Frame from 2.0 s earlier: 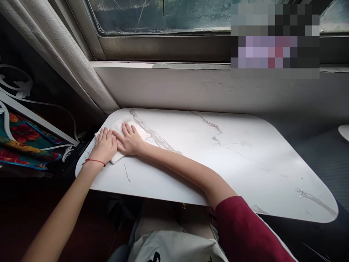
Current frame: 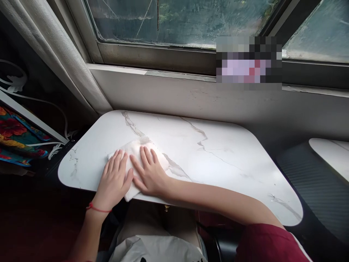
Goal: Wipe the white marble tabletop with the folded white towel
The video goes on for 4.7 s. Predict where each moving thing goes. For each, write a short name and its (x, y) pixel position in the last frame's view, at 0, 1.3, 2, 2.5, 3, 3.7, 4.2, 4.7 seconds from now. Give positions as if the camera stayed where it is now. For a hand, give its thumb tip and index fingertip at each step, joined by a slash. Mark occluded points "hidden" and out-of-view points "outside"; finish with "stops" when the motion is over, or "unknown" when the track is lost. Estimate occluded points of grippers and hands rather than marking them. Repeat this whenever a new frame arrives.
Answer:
folded white towel: (136, 167) (158, 138) (178, 124) (178, 124) (178, 125) (187, 162) (200, 192) (207, 159)
left hand: (129, 170)/(129, 152) (157, 141)/(155, 126) (177, 123)/(175, 116) (178, 123)/(176, 115) (178, 125)/(175, 116) (199, 168)/(187, 152) (210, 203)/(209, 171) (215, 163)/(209, 141)
right hand: (130, 178)/(130, 156) (151, 147)/(151, 128) (175, 129)/(174, 115) (175, 130)/(176, 116) (175, 131)/(177, 117) (191, 173)/(186, 152) (199, 209)/(197, 175) (205, 166)/(203, 145)

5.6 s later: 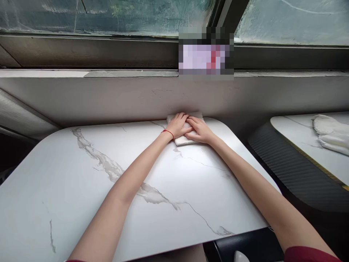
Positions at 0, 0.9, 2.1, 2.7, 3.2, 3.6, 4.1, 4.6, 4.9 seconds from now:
folded white towel: (186, 129) (193, 142) (227, 156) (215, 127) (214, 125) (217, 128) (248, 167) (238, 193) (222, 167)
left hand: (191, 128)/(190, 118) (199, 143)/(196, 130) (237, 157)/(231, 142) (219, 124)/(220, 117) (219, 121)/(218, 116) (221, 125)/(221, 118) (258, 168)/(254, 152) (251, 198)/(246, 173) (232, 168)/(229, 151)
right hand: (185, 134)/(182, 124) (192, 151)/(188, 137) (228, 166)/(223, 148) (221, 127)/(211, 122) (221, 124)/(212, 120) (223, 127)/(214, 122) (258, 173)/(246, 157) (248, 203)/(237, 178) (231, 172)/(220, 154)

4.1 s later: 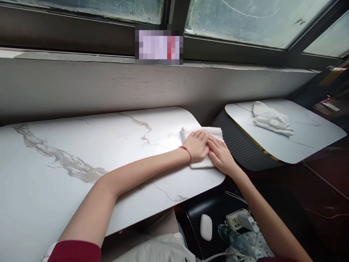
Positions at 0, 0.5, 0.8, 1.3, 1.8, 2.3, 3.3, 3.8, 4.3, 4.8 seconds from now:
folded white towel: (203, 147) (192, 168) (183, 150) (161, 121) (159, 119) (159, 121) (139, 190) (126, 156) (119, 126) (119, 125)
left hand: (208, 147)/(208, 135) (201, 170)/(199, 152) (190, 149)/(188, 136) (163, 118)/(162, 110) (161, 116)/(161, 108) (161, 120)/(160, 109) (142, 188)/(138, 162) (127, 151)/(126, 137) (118, 122)/(118, 116) (115, 119)/(116, 116)
right hand: (209, 150)/(201, 139) (199, 174)/(190, 155) (189, 153)/(179, 139) (164, 121)/(157, 115) (163, 119)/(156, 114) (162, 121)/(157, 116) (144, 191)/(127, 175) (128, 156)/(121, 146) (120, 124)/(114, 120) (118, 120)/(113, 117)

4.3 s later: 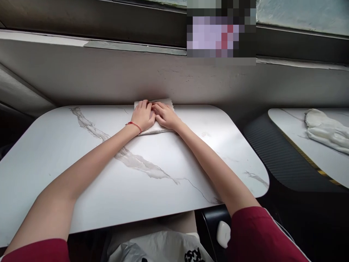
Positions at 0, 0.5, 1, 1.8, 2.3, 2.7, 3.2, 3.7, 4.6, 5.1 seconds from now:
folded white towel: (154, 116) (153, 115) (152, 114) (123, 165) (109, 193) (108, 187) (116, 137) (113, 117) (113, 117) (82, 157)
left hand: (153, 112)/(153, 107) (150, 109)/(151, 106) (150, 109)/(150, 106) (113, 163)/(117, 142) (106, 191)/(106, 165) (105, 184)/(106, 159) (113, 133)/(113, 122) (109, 110)/(110, 106) (108, 113)/(109, 106) (69, 158)/(72, 139)
right hand: (156, 115)/(149, 110) (154, 111)/(149, 107) (153, 111)/(149, 108) (114, 165)/(111, 149) (103, 197)/(98, 176) (105, 190)/(99, 171) (116, 138)/(110, 130) (112, 113)/(107, 109) (111, 115)/(107, 112) (71, 160)/(69, 146)

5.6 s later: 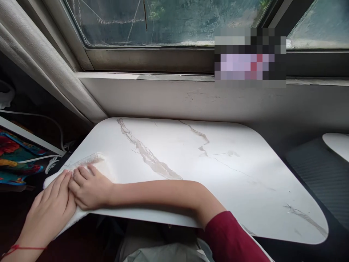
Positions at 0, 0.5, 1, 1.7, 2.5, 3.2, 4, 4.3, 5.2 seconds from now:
folded white towel: (78, 189) (88, 157) (115, 127) (116, 126) (100, 132) (75, 186) (81, 187) (92, 178) (138, 125)
right hand: (69, 198)/(71, 179) (87, 158)/(85, 149) (112, 126)/(110, 122) (115, 124)/(112, 121) (98, 133)/(95, 128) (64, 198)/(69, 179) (67, 201)/(74, 189) (62, 220)/(59, 201) (129, 128)/(123, 123)

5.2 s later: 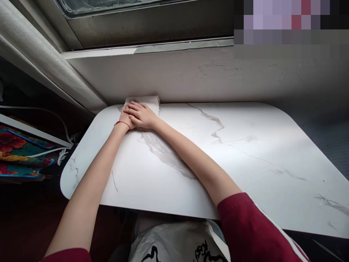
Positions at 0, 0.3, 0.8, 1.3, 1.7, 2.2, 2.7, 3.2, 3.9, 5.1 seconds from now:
folded white towel: (141, 112) (142, 112) (142, 114) (144, 153) (138, 176) (145, 161) (164, 121) (168, 111) (167, 113) (193, 159)
left hand: (140, 117)/(143, 105) (142, 115)/(142, 102) (141, 114)/(139, 103) (138, 160)/(139, 139) (134, 185)/(132, 162) (146, 169)/(146, 146) (163, 127)/(164, 114) (166, 115)/(166, 107) (167, 116)/(167, 110) (199, 170)/(198, 147)
right hand: (130, 116)/(124, 110) (130, 115)/(126, 109) (130, 118)/(129, 109) (125, 175)/(123, 150) (116, 213)/(112, 180) (128, 180)/(119, 161) (149, 127)/(145, 116) (155, 112)/(150, 106) (158, 113)/(152, 107) (191, 164)/(177, 149)

